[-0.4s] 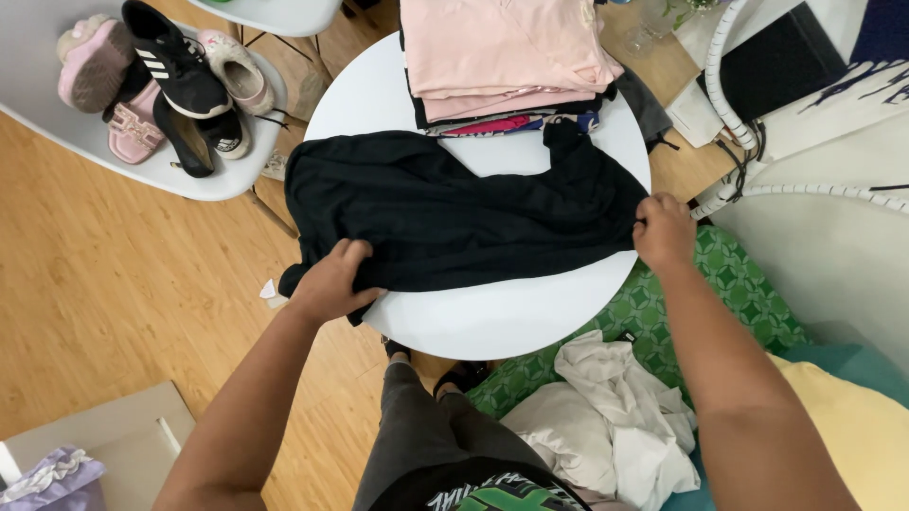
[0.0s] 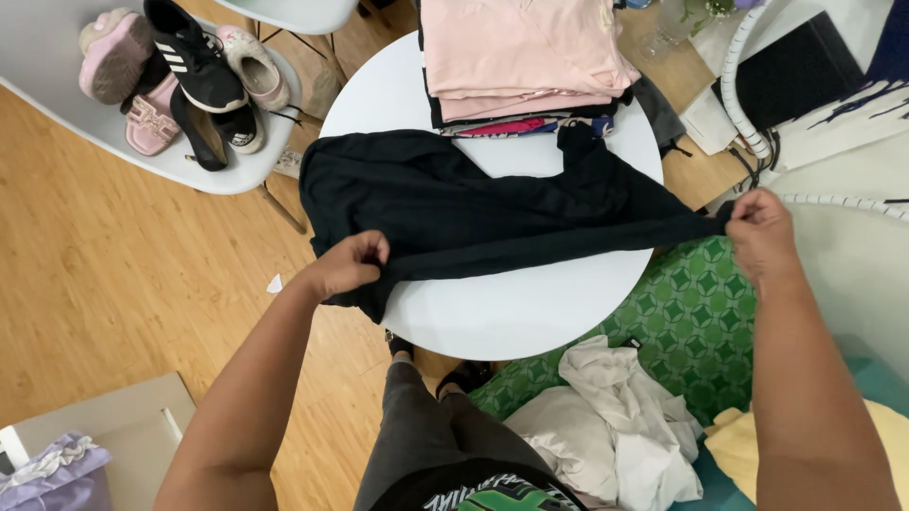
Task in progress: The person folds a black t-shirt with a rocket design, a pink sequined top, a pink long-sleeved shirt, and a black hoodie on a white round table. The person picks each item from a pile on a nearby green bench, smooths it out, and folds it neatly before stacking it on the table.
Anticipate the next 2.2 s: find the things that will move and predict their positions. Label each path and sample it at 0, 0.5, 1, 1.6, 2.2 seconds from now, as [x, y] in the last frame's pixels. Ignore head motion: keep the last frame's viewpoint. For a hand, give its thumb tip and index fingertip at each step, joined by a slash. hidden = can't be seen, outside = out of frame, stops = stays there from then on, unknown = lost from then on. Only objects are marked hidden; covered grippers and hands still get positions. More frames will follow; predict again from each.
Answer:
black hoodie: [476, 216] [471, 226] [466, 224] [452, 219] [434, 213]
left hand: [375, 276]/[382, 263] [342, 255]/[324, 250] [348, 313]/[321, 286] [330, 276]/[349, 290] [324, 247]/[337, 240]
right hand: [723, 226]/[733, 217] [642, 242]/[664, 216] [447, 336]/[442, 334] [364, 323]/[374, 300] [425, 355]/[435, 332]

